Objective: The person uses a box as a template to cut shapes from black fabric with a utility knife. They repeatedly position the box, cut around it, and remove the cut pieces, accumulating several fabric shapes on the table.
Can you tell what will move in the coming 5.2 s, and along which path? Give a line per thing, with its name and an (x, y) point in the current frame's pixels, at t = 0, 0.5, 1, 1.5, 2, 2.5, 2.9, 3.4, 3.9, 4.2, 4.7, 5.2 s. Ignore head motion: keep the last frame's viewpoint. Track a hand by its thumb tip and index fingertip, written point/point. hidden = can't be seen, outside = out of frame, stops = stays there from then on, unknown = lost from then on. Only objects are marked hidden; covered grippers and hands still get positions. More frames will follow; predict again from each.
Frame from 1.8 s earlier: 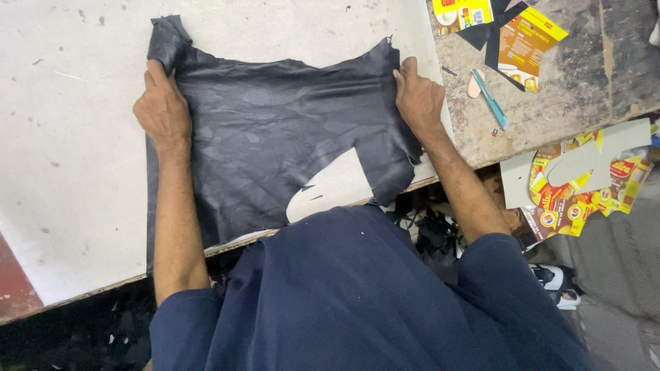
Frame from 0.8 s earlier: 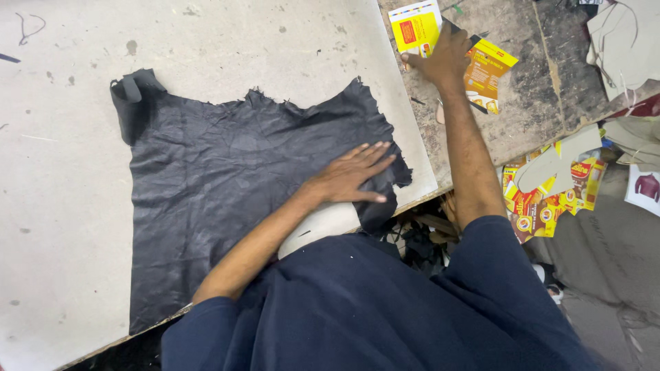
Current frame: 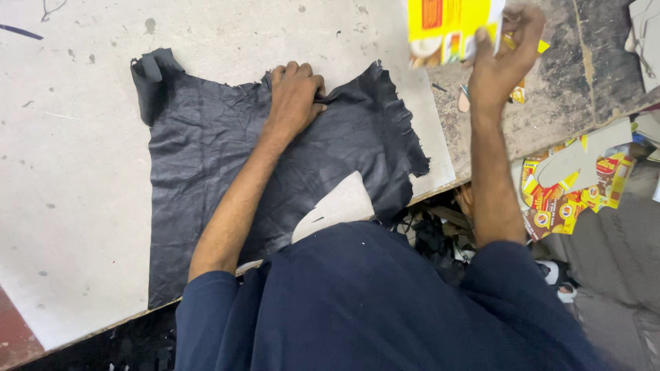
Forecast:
yellow and white box template: (454, 29) (348, 130) (352, 128) (359, 126) (355, 123) (353, 120) (355, 124) (355, 124) (349, 124) (354, 124) (359, 125) (359, 131)
teal utility knife: (480, 114) (480, 114) (480, 114) (474, 104) (476, 110) (366, 96) (328, 106) (424, 55) (373, 91) (410, 165) (328, 127) (368, 197)
left hand: (323, 108)/(320, 94) (317, 80)/(306, 68) (349, 156)/(347, 129) (351, 162)/(346, 121) (343, 150)/(344, 113) (357, 128)/(365, 100) (363, 135)/(362, 118) (360, 145)/(371, 117) (356, 136)/(369, 120) (356, 137)/(373, 117) (342, 118)/(359, 89) (363, 111)/(357, 101)
right hand: (470, 38)/(493, 13) (369, 138)/(370, 114) (370, 133)/(368, 110) (483, 123)/(487, 107) (482, 118)/(487, 108) (374, 101)/(367, 92) (330, 108)/(324, 105) (401, 72)/(387, 70) (377, 93)/(376, 84) (409, 158)/(407, 150) (329, 134)/(329, 120) (376, 202)/(367, 189)

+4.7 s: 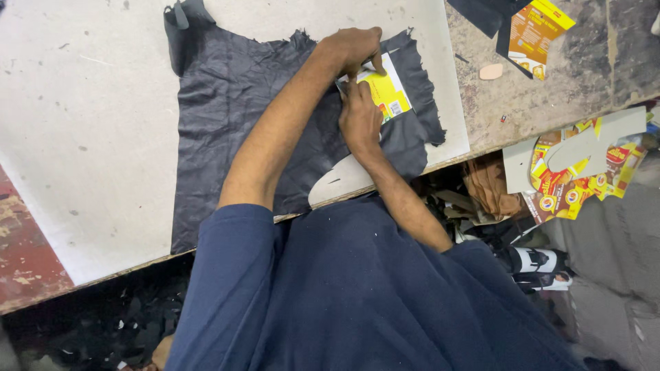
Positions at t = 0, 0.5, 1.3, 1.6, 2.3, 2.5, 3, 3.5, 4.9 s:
yellow and white box template: (377, 91) (377, 97) (376, 94) (383, 89) (262, 45) (265, 39) (310, 86) (287, 121) (323, 119)
teal utility knife: (346, 91) (379, 163) (475, 80) (419, 101) (394, 93) (437, 78) (500, 21) (344, 66) (338, 98)
square black leather piece: hidden hidden hidden hidden (370, 100) (388, 95) outside stops
left hand: (360, 84)/(379, 56) (381, 78)/(376, 68) (373, 117)/(384, 85) (369, 116)/(366, 66) (261, 70)/(267, 73) (260, 65)/(264, 70) (279, 104)/(285, 104) (292, 137)/(258, 105) (328, 136)/(323, 112)
right hand: (347, 98)/(348, 84) (387, 169)/(380, 155) (441, 105)/(428, 100) (423, 104)/(423, 94) (385, 97)/(394, 92) (416, 75)/(414, 71) (478, 33)/(495, 12) (331, 74)/(339, 44) (340, 97)/(334, 90)

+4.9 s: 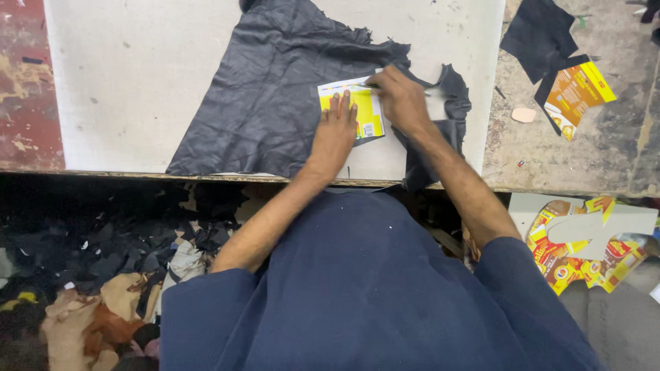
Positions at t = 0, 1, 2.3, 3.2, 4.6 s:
yellow and white box template: (351, 109) (358, 116) (359, 113) (355, 118) (516, 41)
teal utility knife: (373, 86) (444, 91) (380, 147) (393, 110) (484, 116)
left hand: (349, 127)/(353, 103) (356, 108)/(358, 99) (345, 124)/(359, 100) (341, 115)/(347, 82) (482, 49)/(477, 33)
right hand: (375, 91)/(372, 82) (410, 90)/(404, 82) (345, 163)/(338, 154) (385, 113)/(391, 112) (470, 122)/(479, 113)

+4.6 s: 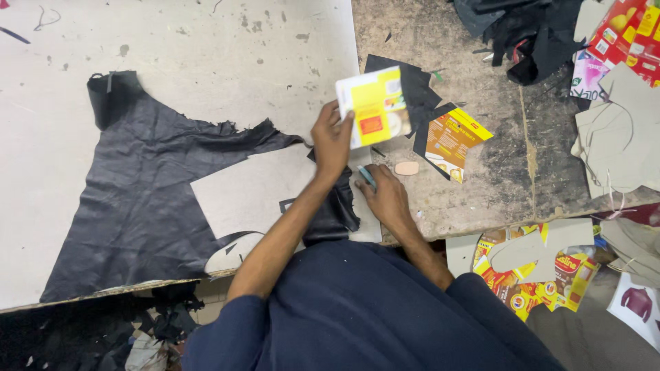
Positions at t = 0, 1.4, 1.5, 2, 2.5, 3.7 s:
black leather sheet with cut-out: (150, 191) (160, 200) (152, 192) (139, 192) (138, 184) (158, 181)
yellow and white box template: (373, 107) (381, 87) stops
teal utility knife: (367, 177) (395, 195) (395, 195) (390, 180) (276, 168) (424, 264)
left hand: (349, 117)/(342, 103) (92, 259)/(54, 262) (100, 246)/(51, 243) (218, 140)/(202, 119) (232, 118)/(223, 113) (101, 200)/(51, 198)
right hand: (360, 182)/(368, 172) (334, 145)/(339, 136) (340, 145)/(347, 134) (402, 194)/(403, 184) (283, 172)/(288, 176) (434, 279)/(436, 273)

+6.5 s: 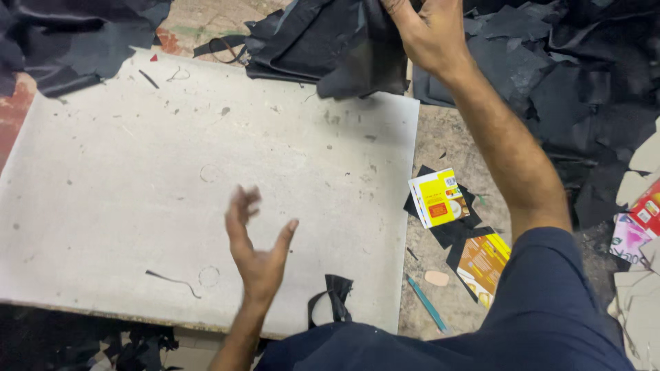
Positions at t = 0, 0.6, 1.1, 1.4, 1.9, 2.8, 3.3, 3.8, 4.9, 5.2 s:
ragged black leather strip: (334, 299) (334, 299) (321, 306) (360, 323) (360, 323) hidden hidden hidden hidden hidden
long black leather sheet: (363, 57) (283, 241) (250, 236) (248, 236) (179, 271) (209, 220) (200, 221) (212, 222) (190, 223) (188, 224)
left hand: (297, 224)/(244, 193) (206, 200)/(207, 199) (226, 279)/(213, 267) (238, 287)/(238, 285) (37, 315)/(78, 275) (73, 173)/(65, 168) (37, 208)/(33, 200) (45, 207)/(14, 204) (39, 203)/(22, 204) (124, 229)/(130, 203)
right hand: (385, 7)/(385, 11) (367, 218)/(364, 202) (310, 316)/(309, 308) (280, 312)/(286, 303) (280, 281)/(257, 266) (303, 281)/(341, 262) (306, 230)/(340, 214) (122, 279)/(129, 234) (350, 229)/(366, 228) (260, 231)/(269, 229)

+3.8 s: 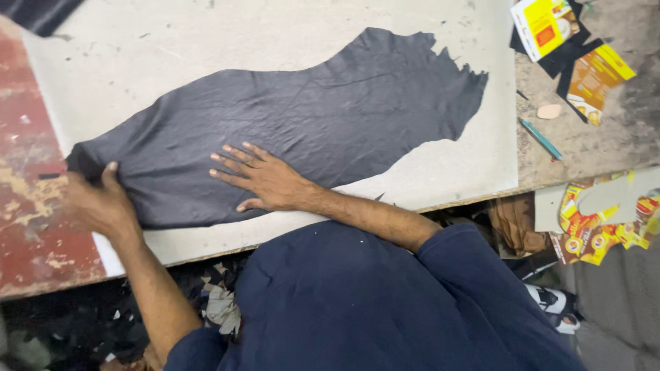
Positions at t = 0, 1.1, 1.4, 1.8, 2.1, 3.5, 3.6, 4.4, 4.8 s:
ragged black leather with grey underside: hidden hidden hidden hidden hidden (288, 68) (274, 100) (264, 129) (270, 134)
left hand: (114, 169)/(85, 176) (117, 163)/(100, 170) (239, 155)/(224, 127) (271, 151)/(255, 138) (308, 140)/(287, 109) (254, 155)/(246, 125) (213, 181)/(209, 162) (167, 183)/(159, 186) (162, 184)/(165, 182)
right hand: (242, 208)/(222, 166) (447, 84)/(463, 77) (368, 112)/(370, 109) (325, 157)/(326, 149) (309, 173)/(294, 169) (309, 178)/(293, 153) (316, 186)/(300, 163) (353, 156)/(349, 152) (376, 168)/(377, 161)

